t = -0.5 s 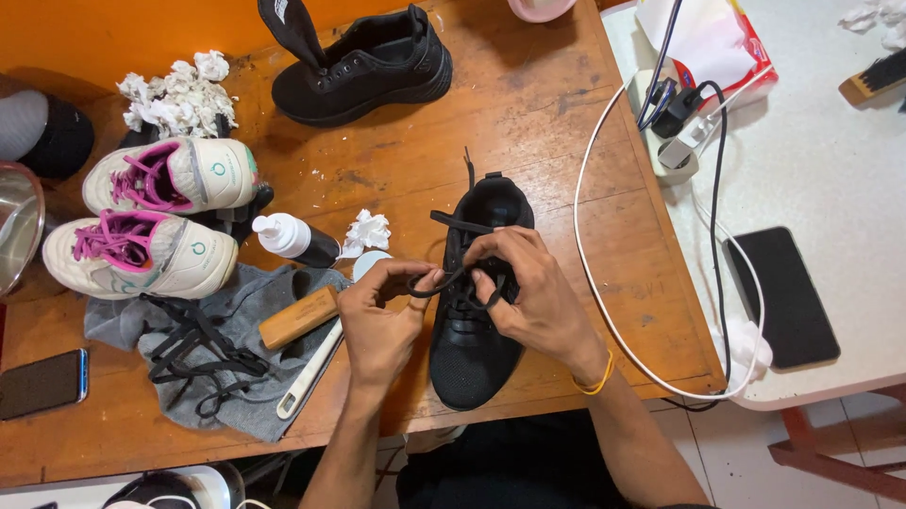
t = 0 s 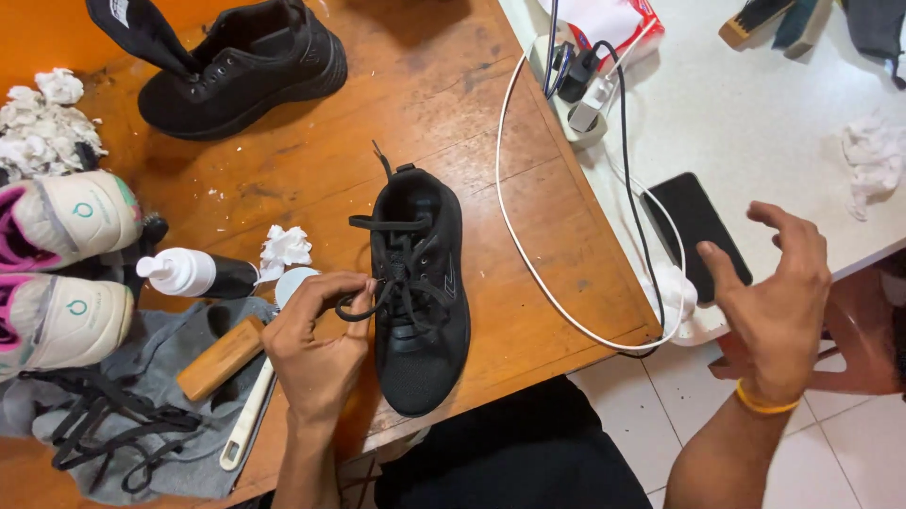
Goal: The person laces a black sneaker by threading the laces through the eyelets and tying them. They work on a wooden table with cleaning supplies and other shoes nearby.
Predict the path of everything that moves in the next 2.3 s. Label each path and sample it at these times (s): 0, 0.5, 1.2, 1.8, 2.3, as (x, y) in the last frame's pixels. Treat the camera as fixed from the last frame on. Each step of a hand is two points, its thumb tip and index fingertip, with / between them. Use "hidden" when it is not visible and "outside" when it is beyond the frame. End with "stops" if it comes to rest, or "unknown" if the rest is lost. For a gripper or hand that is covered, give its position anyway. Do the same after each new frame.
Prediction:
right hand: (709, 243)/(748, 212) (659, 244)/(714, 204) stops

